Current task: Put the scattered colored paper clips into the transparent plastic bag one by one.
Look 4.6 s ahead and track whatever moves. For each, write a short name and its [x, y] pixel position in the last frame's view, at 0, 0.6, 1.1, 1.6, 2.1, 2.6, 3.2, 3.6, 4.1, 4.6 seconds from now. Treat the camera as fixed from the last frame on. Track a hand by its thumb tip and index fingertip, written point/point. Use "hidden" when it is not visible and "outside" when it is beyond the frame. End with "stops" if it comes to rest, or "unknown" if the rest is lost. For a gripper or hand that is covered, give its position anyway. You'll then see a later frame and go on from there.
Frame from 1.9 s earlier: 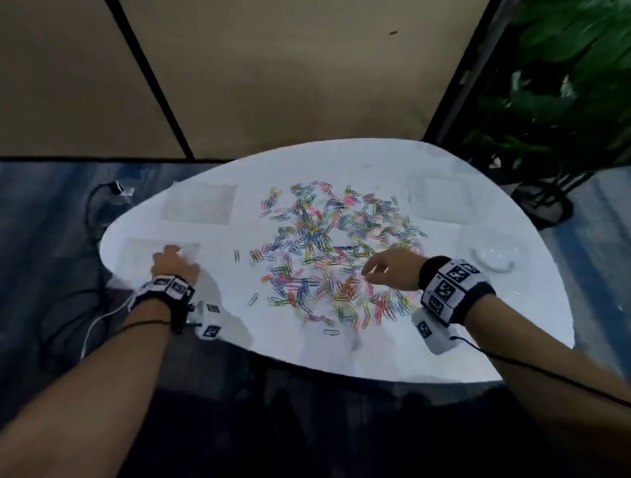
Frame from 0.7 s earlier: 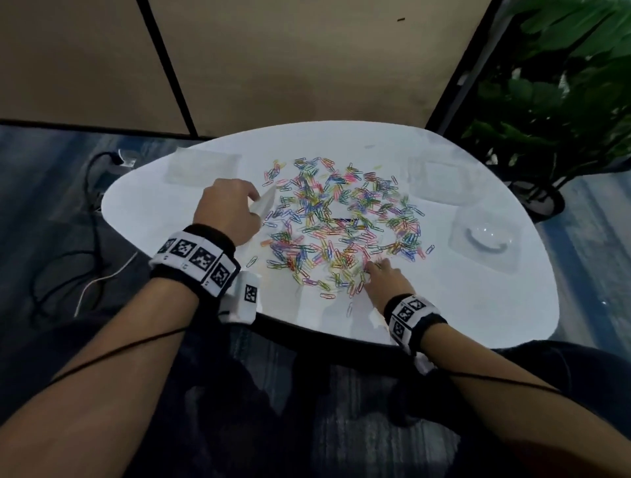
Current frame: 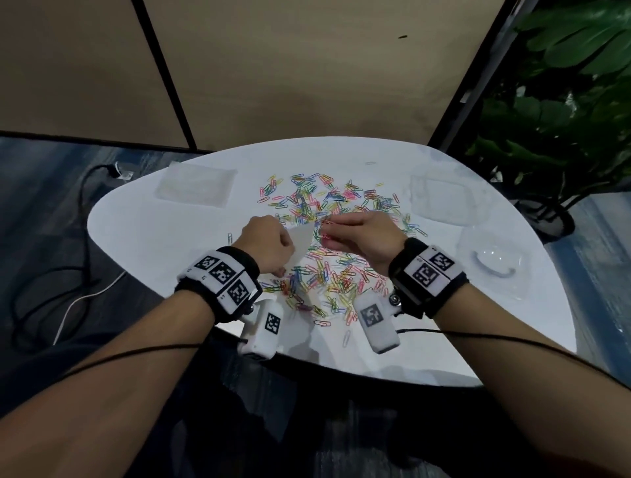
transparent plastic bag: [297, 246] [296, 264] [285, 239] [285, 239] [279, 234] [293, 247] [302, 235] [285, 227] [279, 233] [291, 235]
left hand: [288, 247]/[288, 255] [299, 238]/[302, 243] [271, 224]/[276, 231] [269, 221]/[275, 229] [267, 213]/[272, 222] [290, 222]/[293, 231] [284, 217]/[293, 222] [274, 210]/[281, 216] [264, 210]/[270, 217] [277, 215]/[281, 224]
right hand: [327, 230]/[325, 225] [303, 248]/[306, 240] [357, 270]/[358, 254] [358, 313]/[365, 278] [363, 278]/[359, 279] [315, 216]/[313, 211] [325, 223]/[316, 217] [343, 344]/[364, 279] [341, 290]/[337, 293] [348, 234]/[346, 232]

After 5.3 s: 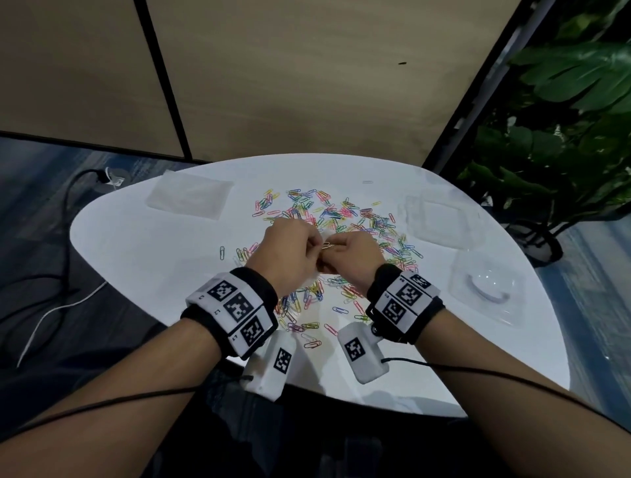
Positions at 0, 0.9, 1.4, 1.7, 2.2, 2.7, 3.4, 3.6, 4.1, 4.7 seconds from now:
transparent plastic bag: hidden [289, 239] [235, 249] [244, 256] [282, 263] [279, 262] [237, 255] [240, 256] [261, 259] [263, 276]
small bunch of colored paper clips: hidden hidden hidden hidden hidden hidden hidden [299, 291] [289, 236] hidden
left hand: [316, 247]/[321, 252] [273, 219]/[281, 225] [222, 228]/[229, 234] [227, 241]/[237, 247] [271, 251]/[279, 249] [269, 243]/[281, 241] [220, 231]/[232, 229] [224, 232]/[235, 230] [247, 242]/[256, 239] [262, 243]/[274, 244]
right hand: [321, 257]/[317, 252] [343, 337]/[366, 281] [335, 290]/[327, 280] [335, 286]/[337, 294] [301, 243]/[298, 246] [297, 251]/[286, 244] [305, 300]/[305, 285] [311, 288]/[306, 288] [292, 234]/[287, 234] [278, 259]/[266, 259]

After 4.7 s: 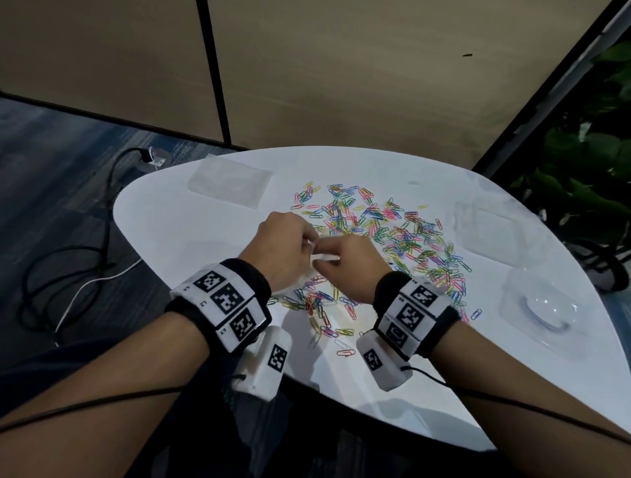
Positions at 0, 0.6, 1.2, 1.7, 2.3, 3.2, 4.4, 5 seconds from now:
transparent plastic bag: [304, 275] [277, 244] [228, 257] [250, 252] [265, 269] [199, 224] [258, 238] [262, 260]
small bunch of colored paper clips: hidden hidden hidden [322, 272] [277, 247] hidden hidden hidden
left hand: [306, 240]/[318, 241] [252, 217]/[269, 216] [209, 240]/[228, 239] [230, 245]/[248, 238] [263, 242]/[275, 234] [180, 211]/[193, 203] [239, 238]/[252, 233] [254, 237]/[267, 234]
right hand: [320, 259]/[307, 257] [328, 366]/[345, 293] [319, 303]/[314, 309] [330, 263]/[329, 262] [282, 255]/[280, 244] [265, 247]/[256, 235] [297, 213]/[297, 211] [268, 246]/[269, 231]

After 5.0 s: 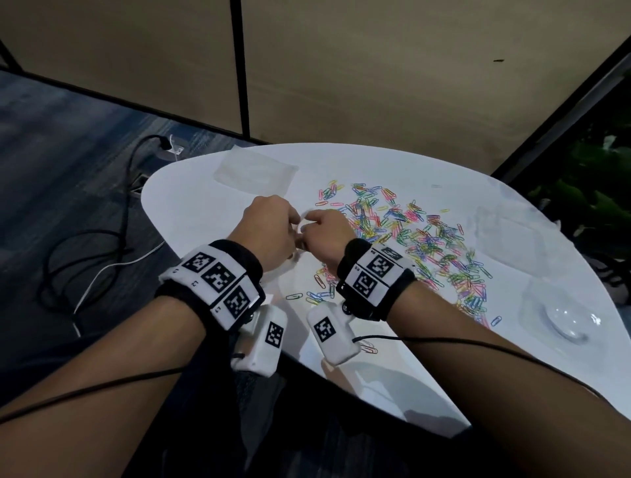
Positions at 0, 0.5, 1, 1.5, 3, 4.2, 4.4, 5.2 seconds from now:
transparent plastic bag: [292, 254] [269, 233] [283, 226] [299, 231] [278, 233] [290, 241] [285, 247] [277, 244]
small bunch of colored paper clips: hidden hidden hidden hidden hidden [318, 213] [295, 224] hidden
left hand: [288, 231]/[301, 229] [252, 218]/[266, 213] [260, 222]/[274, 223] [277, 228]/[289, 227] [263, 230]/[274, 215] [278, 225]/[287, 218] [277, 225]/[288, 218] [261, 220]/[276, 218]
right hand: [299, 241]/[297, 225] [308, 259]/[295, 238] [327, 281]/[320, 270] [350, 243]/[348, 239] [319, 263]/[320, 246] [320, 207]/[320, 201] [301, 224]/[297, 218] [320, 223]/[297, 225]

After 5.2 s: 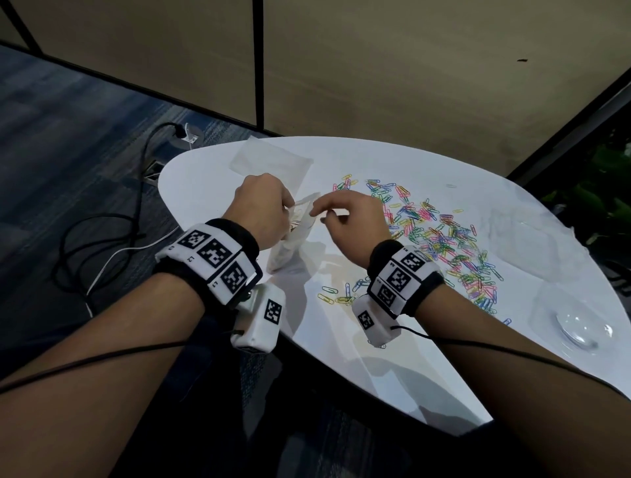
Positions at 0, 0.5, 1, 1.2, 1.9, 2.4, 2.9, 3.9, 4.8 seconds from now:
transparent plastic bag: [293, 235] [295, 230] [316, 233] [328, 237] [337, 264] [349, 245] [344, 242] [353, 257] [312, 239]
small bunch of colored paper clips: hidden hidden hidden hidden hidden hidden [364, 275] [365, 235] hidden
left hand: [279, 210]/[293, 209] [284, 211]/[297, 209] [307, 225]/[312, 232] [316, 229]/[322, 240] [342, 242]/[353, 248] [340, 234]/[347, 240] [329, 231]/[341, 235] [353, 232]/[362, 237] [295, 212]/[309, 214]
right hand: [337, 216]/[314, 217] [327, 320]/[310, 288] [379, 275]/[375, 277] [384, 246]/[383, 244] [354, 249]/[345, 249] [371, 355]/[398, 287] [373, 288]/[365, 273] [364, 241]/[367, 235] [350, 291]/[349, 258]

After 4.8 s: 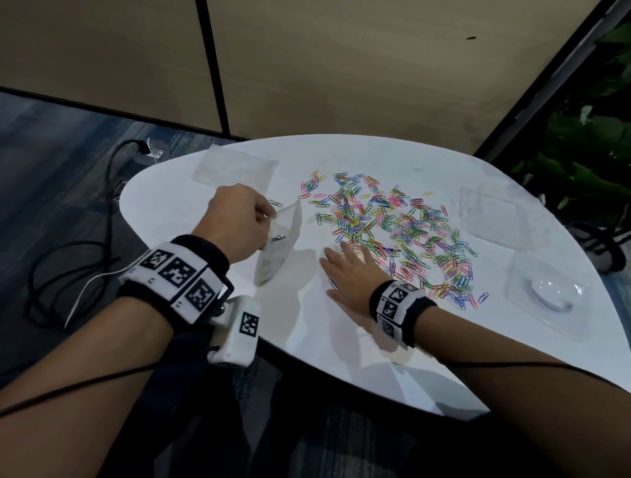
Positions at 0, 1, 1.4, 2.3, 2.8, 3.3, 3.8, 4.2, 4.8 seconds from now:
transparent plastic bag: [278, 242] [317, 259] [311, 266] [333, 242] [336, 245] [328, 261] [326, 241] [327, 239] [338, 242]
left hand: [256, 218]/[272, 217] [323, 234]/[325, 244] [319, 235]/[324, 238] [325, 234]/[333, 242] [332, 235]/[336, 245] [337, 234]/[337, 242] [312, 225]/[323, 229] [316, 228]/[324, 232] [331, 234]/[338, 244]
right hand: [328, 287]/[324, 255] [338, 235]/[335, 233] [325, 246]/[315, 245] [393, 282]/[377, 264] [394, 236]/[392, 230] [337, 239]/[332, 236] [366, 224]/[348, 221] [357, 310]/[347, 275] [407, 284]/[401, 284]

